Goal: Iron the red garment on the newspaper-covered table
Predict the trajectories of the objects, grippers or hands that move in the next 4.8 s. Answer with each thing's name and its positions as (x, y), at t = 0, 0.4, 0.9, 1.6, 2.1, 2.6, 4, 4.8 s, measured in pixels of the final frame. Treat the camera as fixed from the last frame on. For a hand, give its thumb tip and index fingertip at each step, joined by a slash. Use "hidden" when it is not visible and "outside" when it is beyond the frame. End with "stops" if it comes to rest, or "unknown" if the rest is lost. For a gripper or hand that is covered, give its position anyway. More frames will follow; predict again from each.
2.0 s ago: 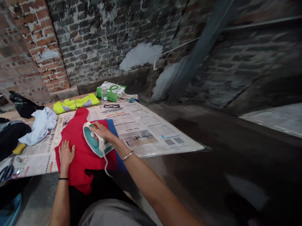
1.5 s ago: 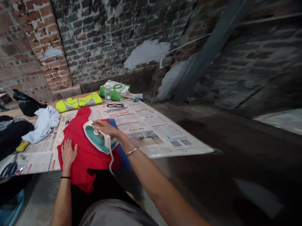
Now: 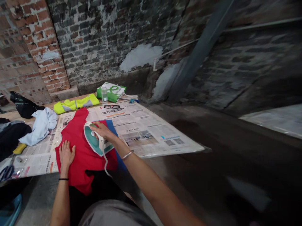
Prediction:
teal and white iron: (98, 139) (97, 137) (98, 142) (99, 141) (99, 135) (97, 144) (75, 147) (76, 145)
left hand: (73, 146)/(69, 142) (73, 147)/(69, 142) (73, 146)/(69, 141) (73, 147)/(69, 142) (73, 147)/(69, 142) (74, 147)/(70, 142) (81, 161)/(71, 150) (83, 153)/(71, 144)
right hand: (89, 127)/(91, 124) (89, 126)/(90, 123) (90, 131)/(90, 127) (91, 132)/(91, 130) (90, 124)/(92, 122) (89, 135)/(89, 132) (72, 132)/(70, 133) (100, 130)/(102, 124)

